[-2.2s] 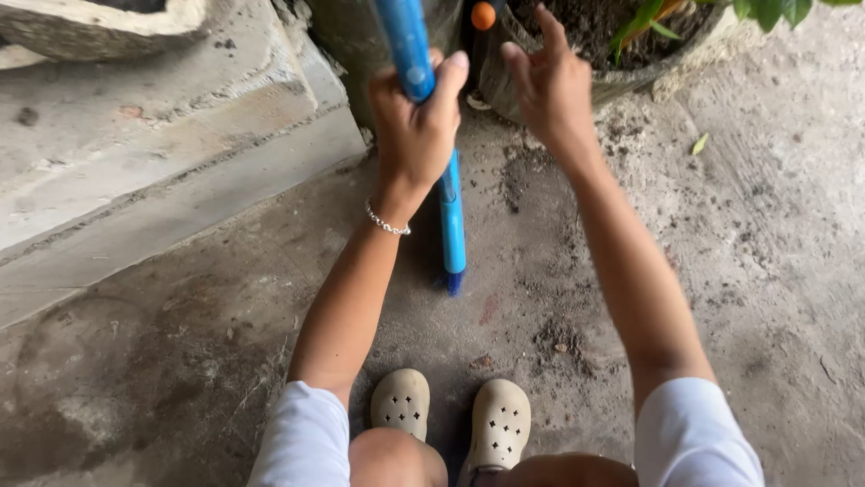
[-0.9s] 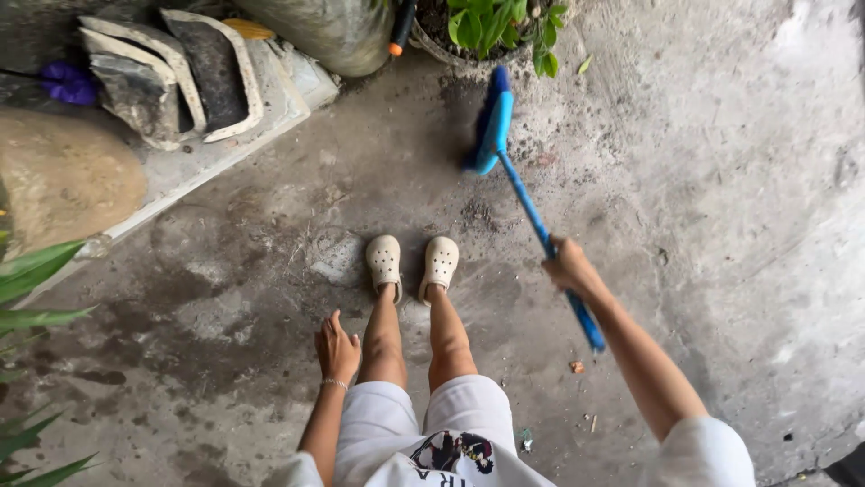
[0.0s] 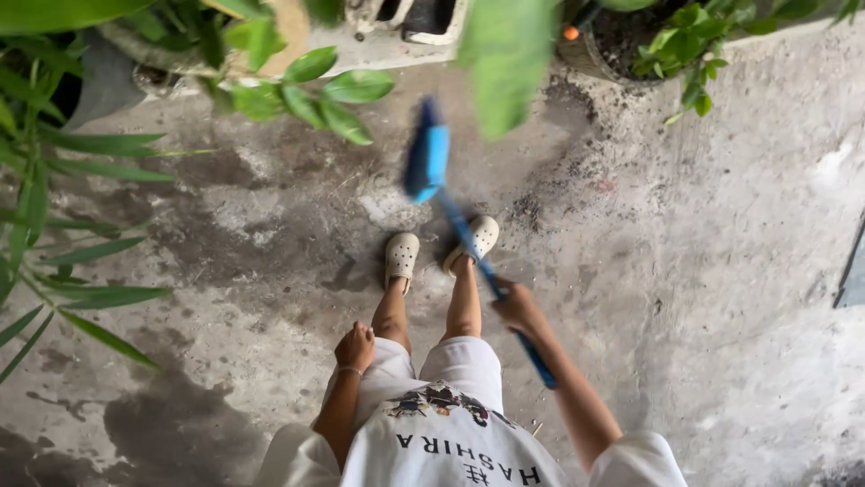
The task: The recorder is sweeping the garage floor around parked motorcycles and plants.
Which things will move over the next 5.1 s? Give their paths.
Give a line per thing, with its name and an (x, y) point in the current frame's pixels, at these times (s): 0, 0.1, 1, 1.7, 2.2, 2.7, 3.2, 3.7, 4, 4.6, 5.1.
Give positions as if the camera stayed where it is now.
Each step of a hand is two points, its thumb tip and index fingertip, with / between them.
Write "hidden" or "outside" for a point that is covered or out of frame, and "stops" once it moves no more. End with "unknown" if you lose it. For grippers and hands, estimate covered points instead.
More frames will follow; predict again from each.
blue broom: (457, 223) (387, 232) (395, 247) (466, 279) (524, 295) (593, 296) (346, 322) (545, 321) (356, 338) (516, 327) (369, 297)
left hand: (372, 324)/(365, 326) (364, 308)/(358, 311) (319, 343)/(314, 343) (343, 374)/(335, 371) (360, 380)/(350, 376) (342, 408)/(332, 406) (307, 420)/(298, 419) (289, 422)/(282, 419) (292, 414)/(284, 409) (267, 410)/(263, 400) (304, 339)/(292, 330)
right hand: (495, 303)/(491, 275) (436, 295)/(429, 272) (430, 309)/(429, 291) (493, 349)/(494, 329) (533, 368)/(536, 343) (575, 336)/(586, 322) (417, 365)/(410, 348) (522, 374)/(531, 363) (400, 399)/(395, 375) (507, 387)/(513, 368) (400, 333)/(400, 320)

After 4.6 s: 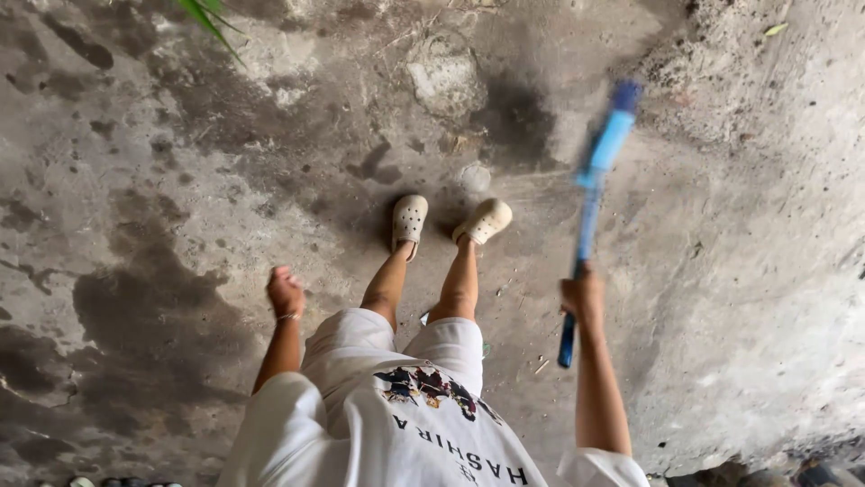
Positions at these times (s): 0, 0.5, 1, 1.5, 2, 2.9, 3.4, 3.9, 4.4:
blue broom: (591, 214) (417, 170) (553, 147) (522, 118) (360, 77) outside (250, 35) (639, 27) (325, 64)
left hand: (291, 271)/(288, 259) (353, 182)/(340, 167) (390, 256)/(363, 242) (364, 209)/(333, 194) (341, 209)/(306, 201) (269, 211)/(242, 203) (323, 170)/(295, 163) (337, 181)/(304, 168) (400, 137)/(374, 107)
right hand: (570, 281)/(577, 263) (447, 216)/(448, 203) (577, 228)/(580, 201) (563, 163)/(570, 170) (419, 132)/(419, 108) (449, 49)/(461, 64) (310, 87)/(306, 78) (619, 95)/(620, 103) (391, 132)/(386, 119)

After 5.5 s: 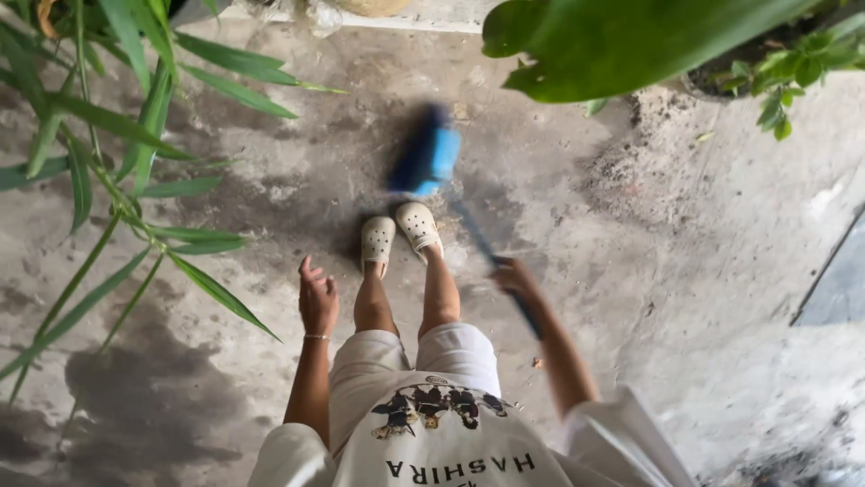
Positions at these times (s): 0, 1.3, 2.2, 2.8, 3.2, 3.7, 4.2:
blue broom: (459, 212) (486, 324) (446, 319) (433, 369) (310, 356) (475, 435) (289, 389)
left hand: (330, 276)/(307, 252) (550, 245)/(564, 232) (594, 260)/(602, 250) (620, 264)/(629, 256) (529, 332)/(534, 325) (508, 392)/(514, 387) (497, 416)/(501, 410)
right hand: (493, 277)/(486, 258) (468, 340)/(468, 335) (430, 305)/(426, 310) (407, 351)/(397, 351) (325, 331)/(320, 334) (447, 415)/(444, 409) (312, 371)/(310, 370)

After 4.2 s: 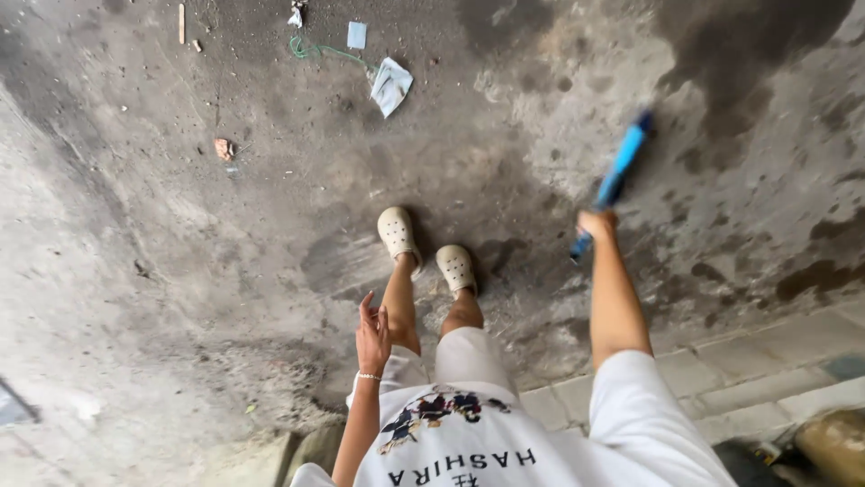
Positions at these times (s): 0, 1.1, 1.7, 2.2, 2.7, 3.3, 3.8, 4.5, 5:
blue broom: (610, 189) (406, 189) (563, 203) (274, 185) (687, 150) (361, 21) (652, 64) (534, 20) (431, 81)
left hand: (382, 304)/(368, 289) (342, 293)/(331, 282) (322, 294)/(311, 285) (311, 258)/(299, 245) (360, 218)/(340, 209) (415, 150)/(394, 140) (412, 173)/(390, 167) (378, 164)/(359, 160) (411, 176)/(391, 169)
right hand: (581, 216)/(584, 223) (391, 255)/(399, 243) (536, 261)/(539, 256) (328, 264)/(324, 236) (615, 188)/(626, 180) (409, 119)/(407, 117) (596, 116)/(607, 113) (554, 135)/(563, 103) (426, 147)/(435, 133)

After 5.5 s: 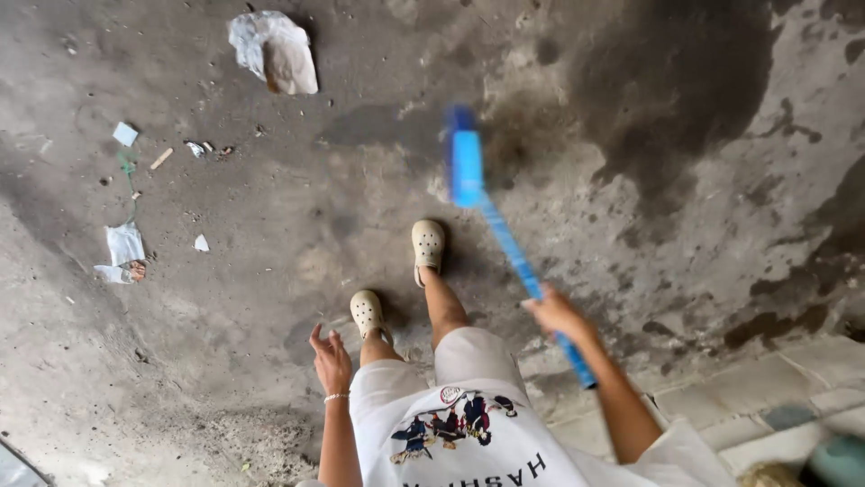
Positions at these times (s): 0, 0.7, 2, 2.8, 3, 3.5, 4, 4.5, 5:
blue broom: (497, 227) (403, 143) (440, 82) (241, 119) (440, 119) (197, 175) (550, 87) (255, 34) outside
light blue paper square: (124, 134) (124, 134) (124, 134) outside (20, 187) stops
left hand: (333, 329)/(318, 323) (356, 282)/(345, 274) (253, 251)/(247, 246) (239, 253)/(233, 249) (249, 263)/(245, 260) (254, 259)/(248, 256) (254, 237)/(246, 233) (298, 147)/(287, 143) (299, 97)/(286, 96)
right hand: (525, 303)/(534, 293) (414, 204)/(427, 184) (458, 180)/(467, 148) (336, 226)/(322, 188) (448, 202)/(459, 176) (259, 231)/(259, 207) (540, 152)/(546, 154) (283, 93)/(286, 87) (563, 18)/(572, 15)

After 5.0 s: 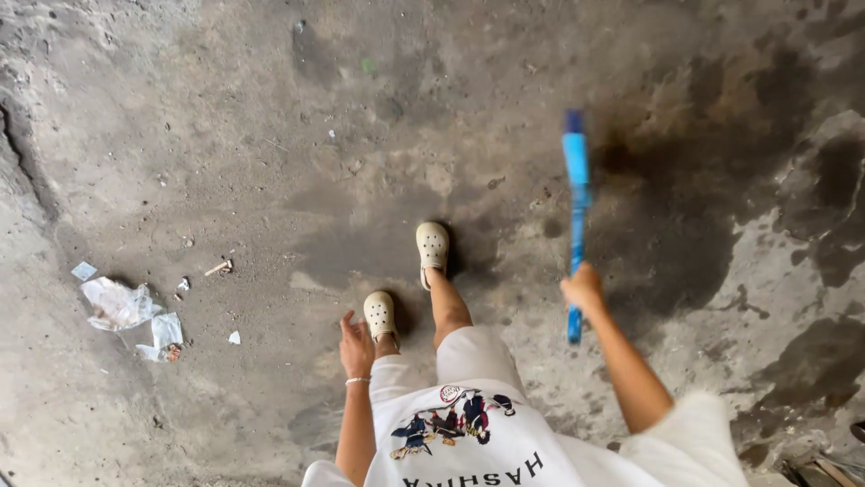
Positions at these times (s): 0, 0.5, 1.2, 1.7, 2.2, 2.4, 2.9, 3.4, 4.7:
blue broom: (578, 223) (344, 211) (550, 158) (228, 168) (570, 96) (409, 80) (475, 35) outside (119, 62)
left hand: (363, 317)/(351, 308) (371, 314)/(359, 292) (322, 260)/(312, 250) (238, 223)/(226, 214) (289, 190)/(278, 183) (305, 178)/(293, 170) (309, 146)/(293, 140) (357, 143)/(346, 138) (181, 218)/(170, 213)
right hand: (565, 280)/(572, 275) (351, 267)/(355, 257) (524, 200)/(529, 204) (306, 241)/(295, 216) (544, 138)/(547, 144) (385, 148)/(411, 125) (507, 127)/(512, 103) (457, 27)/(475, 13) (220, 145)/(212, 112)

